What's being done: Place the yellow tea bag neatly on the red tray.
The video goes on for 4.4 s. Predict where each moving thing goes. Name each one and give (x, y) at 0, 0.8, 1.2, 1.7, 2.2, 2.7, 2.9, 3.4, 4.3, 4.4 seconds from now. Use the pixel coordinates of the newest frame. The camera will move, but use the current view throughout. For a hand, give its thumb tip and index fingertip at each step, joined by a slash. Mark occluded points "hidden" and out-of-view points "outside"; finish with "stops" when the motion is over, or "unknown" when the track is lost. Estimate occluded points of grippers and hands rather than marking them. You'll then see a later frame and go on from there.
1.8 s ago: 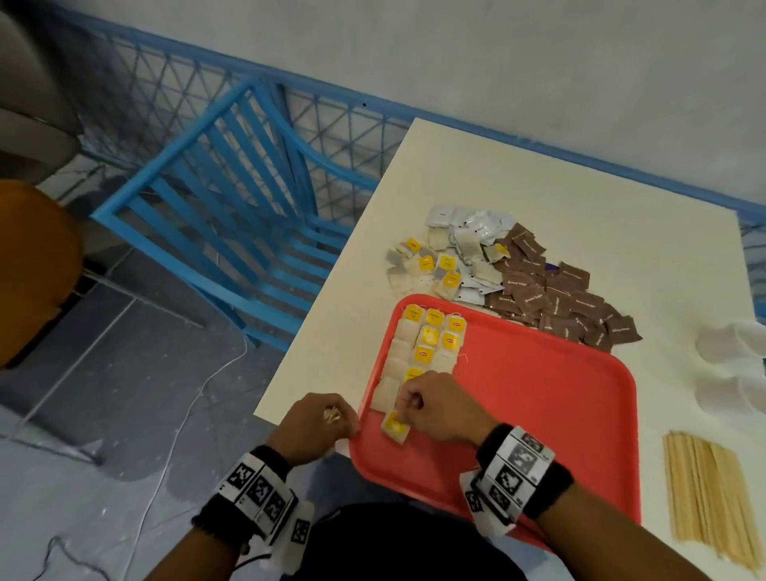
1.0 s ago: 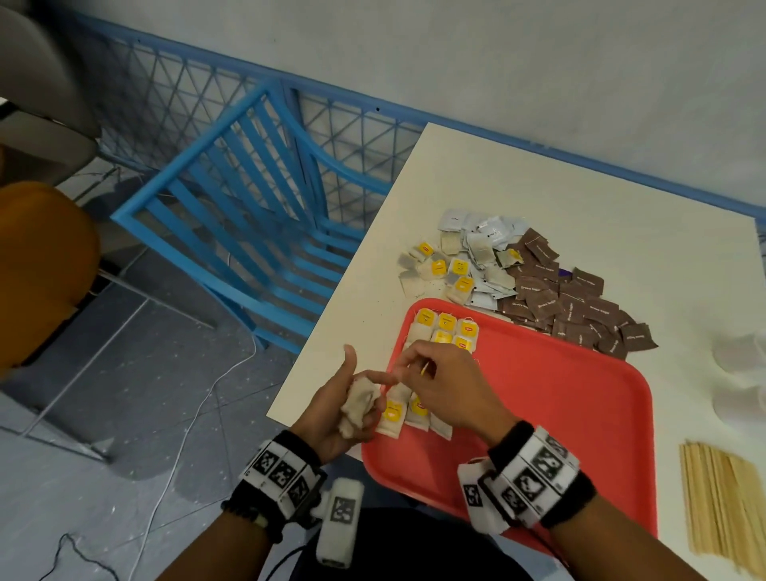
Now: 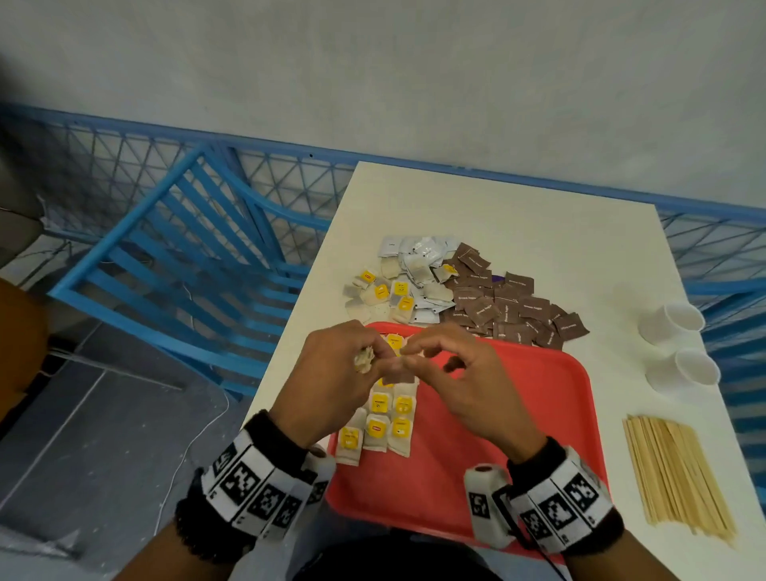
plain beige tea bag: (397, 356) (380, 343) (361, 378) (364, 462) (364, 453) stops
tea bag with yellow tag: hidden hidden hidden hidden hidden (346, 414) (357, 416) (370, 401) (393, 334) (392, 354)
bunch of beige tea bags: (364, 359) (329, 340) (332, 388) (319, 448) (329, 446) (341, 443) (352, 441) (360, 427) (349, 348) (356, 363)
left hand: (408, 363)/(394, 366) (370, 334)/(364, 338) (368, 393)/(358, 377) (338, 455)/(342, 447) (328, 391)/(347, 424) (342, 358)/(382, 399) (345, 358)/(397, 394) (359, 354)/(394, 397) (394, 341)/(391, 342) (397, 364)/(392, 368)
right hand: (409, 360)/(404, 349) (377, 348)/(377, 343) (366, 375)/(366, 377) (365, 454)/(373, 453) (368, 426)/(376, 421) (347, 427)/(349, 415) (365, 408)/(356, 395) (378, 394)/(380, 395) (400, 342)/(400, 317) (391, 358)/(390, 356)

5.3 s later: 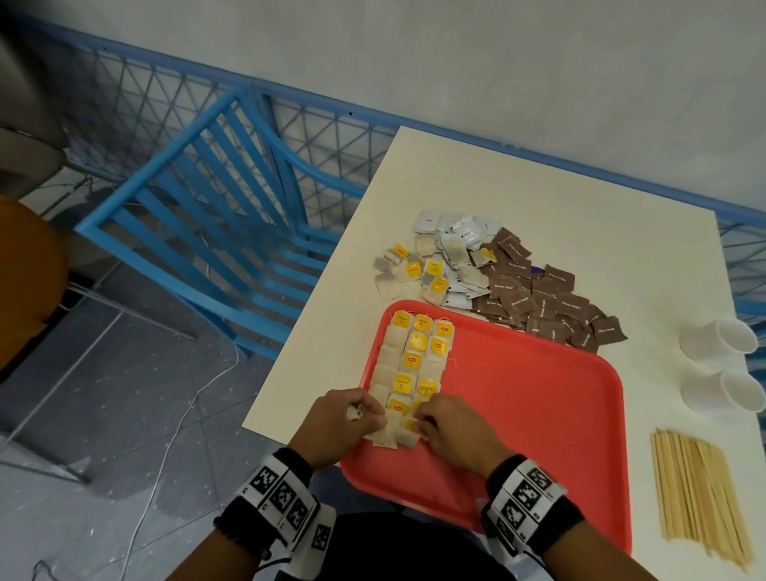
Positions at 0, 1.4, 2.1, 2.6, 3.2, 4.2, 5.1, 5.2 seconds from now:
tea bag with yellow tag: hidden hidden (379, 402) (415, 391) (472, 297) (474, 303) (389, 380) (392, 407)
bunch of beige tea bags: (354, 412) hidden (370, 421) (408, 413) (415, 297) (418, 308) (337, 384) (319, 402)
left hand: (385, 420)/(384, 416) (384, 432)/(387, 434) (358, 340)/(415, 375) (409, 328)/(449, 373) (470, 296)/(464, 300) (471, 300)/(465, 309) (374, 385)/(369, 385) (353, 399)/(351, 403)
right hand: (414, 422)/(418, 426) (414, 427)/(426, 423) (411, 385)/(408, 381) (424, 391)/(433, 397) (481, 300)/(481, 285) (480, 301)/(480, 291) (388, 375)/(396, 383) (391, 403)/(398, 411)

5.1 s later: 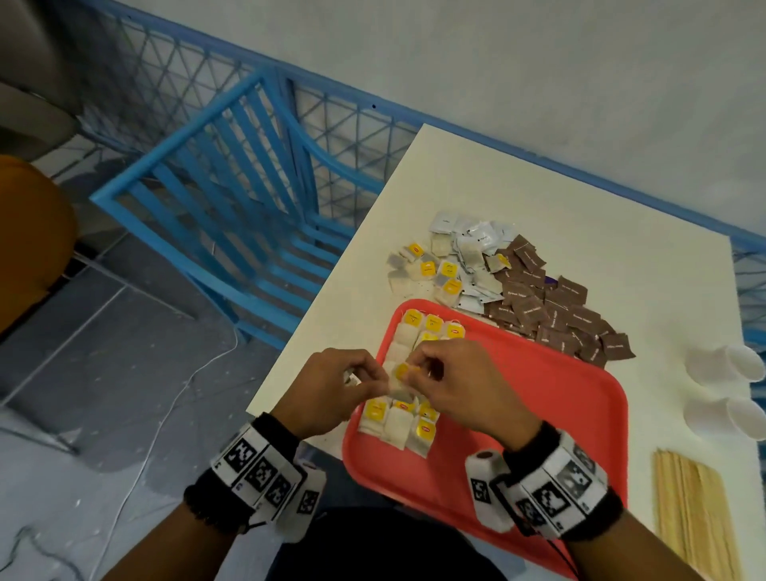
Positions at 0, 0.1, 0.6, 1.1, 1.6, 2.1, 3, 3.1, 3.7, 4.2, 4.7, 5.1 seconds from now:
tea bag with yellow tag: (402, 379) (401, 405) (366, 439) stops
tea bag with yellow tag: hidden hidden hidden hidden (373, 395) (440, 357) (487, 297) (484, 298) (421, 406) (384, 453) stops
bunch of beige tea bags: (351, 377) (329, 394) (311, 415) (322, 417) (363, 403) (404, 384) hidden hidden hidden hidden hidden hidden
left hand: (388, 381)/(382, 382) (363, 394)/(361, 397) (341, 408)/(339, 417) (313, 352)/(352, 389) (357, 323)/(400, 369) (413, 349)/(432, 354) (474, 292)/(465, 299) (474, 303)/(466, 307) (402, 417)/(396, 419) (369, 434)/(369, 431) (371, 443)/(366, 441) (368, 444)/(367, 443)
right hand: (403, 373)/(410, 381) (402, 401)/(408, 409) (381, 429)/(373, 431) (375, 449)/(386, 456) (370, 414)/(372, 388) (461, 352)/(450, 353) (496, 294)/(493, 289) (493, 287)/(489, 289) (424, 394)/(431, 397) (401, 436)/(391, 447) (396, 437)/(397, 441) (391, 444)/(395, 435)

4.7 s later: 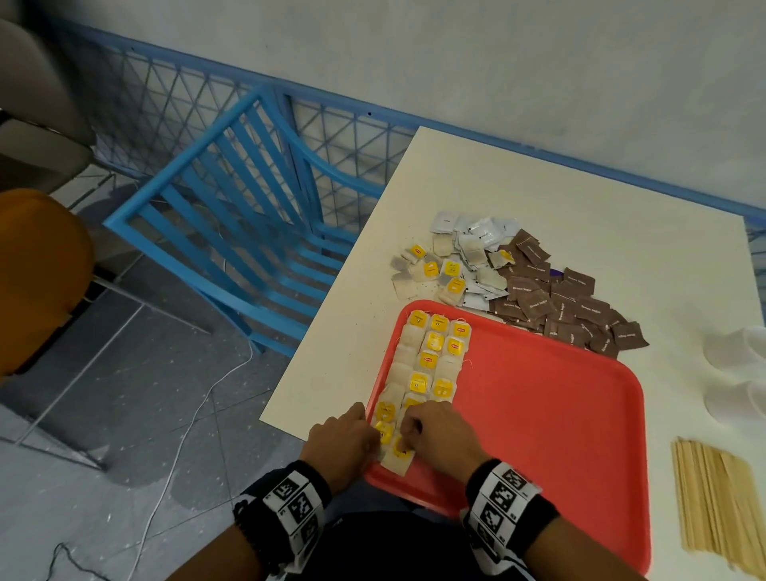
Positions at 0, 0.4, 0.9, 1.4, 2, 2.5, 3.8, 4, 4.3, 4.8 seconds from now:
plain beige tea bag: hidden hidden hidden (424, 370) (474, 343) (481, 345) (424, 474) (418, 468) (419, 463) (418, 462)
left hand: (382, 444)/(378, 443) (380, 446)/(378, 444) (370, 362)/(396, 390) (398, 309)/(459, 343) (470, 338)/(473, 340) (483, 335)/(476, 340) (401, 468)/(399, 453) (403, 472)/(398, 452) (403, 473)/(397, 452) (407, 386)/(414, 409)
right hand: (407, 438)/(408, 442) (402, 445)/(405, 436) (415, 398)/(414, 399) (418, 383)/(439, 394) (489, 355)/(484, 352) (487, 343)/(495, 349) (437, 452)/(422, 448) (427, 443)/(422, 432) (432, 448)/(434, 445) (434, 429)/(434, 425)

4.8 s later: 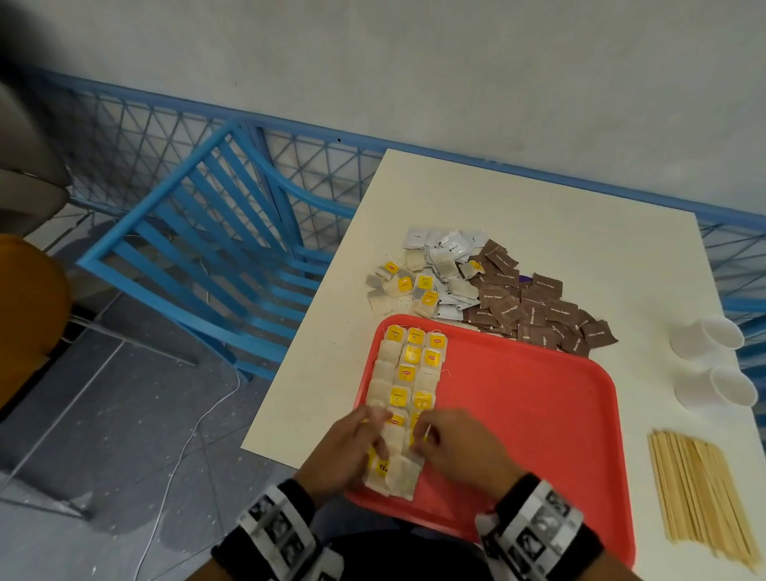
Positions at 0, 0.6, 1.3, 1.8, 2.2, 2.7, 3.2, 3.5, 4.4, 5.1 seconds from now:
plain beige tea bag: hidden (453, 389) (438, 384) (413, 362) (408, 329) (398, 330) stops
tea bag with yellow tag: (472, 268) (472, 268) (472, 268) (472, 268) (472, 268) (472, 268) (472, 268) (472, 268) (440, 268) (444, 258)
left hand: (380, 401)/(392, 424) (438, 355)/(463, 386) (445, 388)/(446, 383) (421, 364)/(409, 343) (402, 355)/(392, 332) (380, 338)/(380, 334) (384, 343)/(388, 323) (385, 318)/(383, 319) (385, 288)/(375, 285) (402, 263)/(388, 265)
right hand: (413, 442)/(414, 438) (457, 384)/(469, 395) (452, 365)/(451, 390) (408, 355)/(412, 358) (408, 327)/(415, 330) (399, 329)/(405, 328) (398, 331)/(410, 321) (419, 295)/(431, 289) (439, 271)/(443, 269) (437, 258)/(437, 254)

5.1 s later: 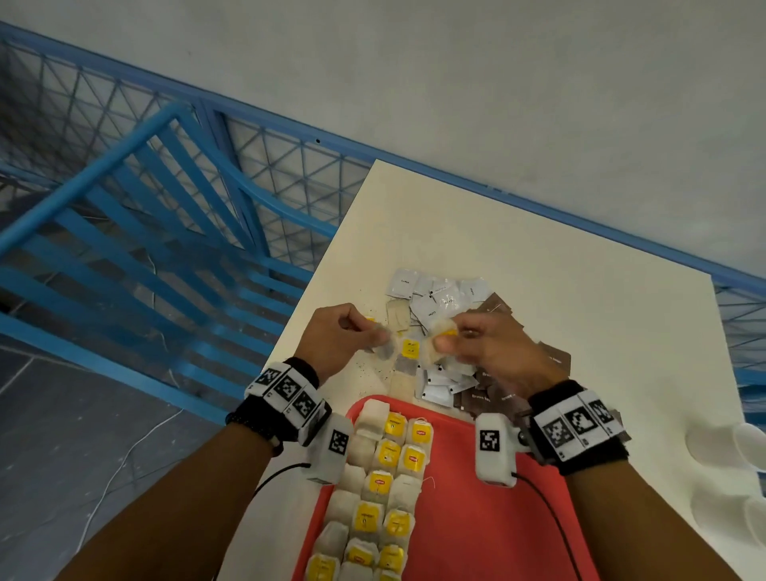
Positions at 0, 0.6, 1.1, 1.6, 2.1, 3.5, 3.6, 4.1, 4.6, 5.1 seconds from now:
tea bag with yellow tag: (442, 339) (475, 309) (441, 379) (427, 489) (559, 540) (397, 421) (399, 419) (399, 427) (399, 427) hidden
tea bag with yellow tag: (379, 339) (402, 381) (428, 429) (408, 459) (409, 507) hidden hidden (331, 500) (422, 537) (464, 476)
left hand: (386, 337)/(367, 337) (387, 291)/(410, 324) (402, 321)/(468, 352) (423, 417)/(430, 422) (436, 462)/(445, 466) (355, 479)/(353, 487) (352, 467)/(357, 484) (322, 422)/(373, 463) (426, 465)/(462, 492) (457, 485)/(446, 475)
right hand: (434, 343)/(433, 334) (479, 308)/(471, 301) (434, 381)/(441, 368) (438, 462)/(472, 490) (547, 518)/(553, 526) (401, 426)/(408, 419) (402, 421)/(418, 415) (392, 432)/(392, 439) (414, 553)/(442, 561) (462, 485)/(464, 474)

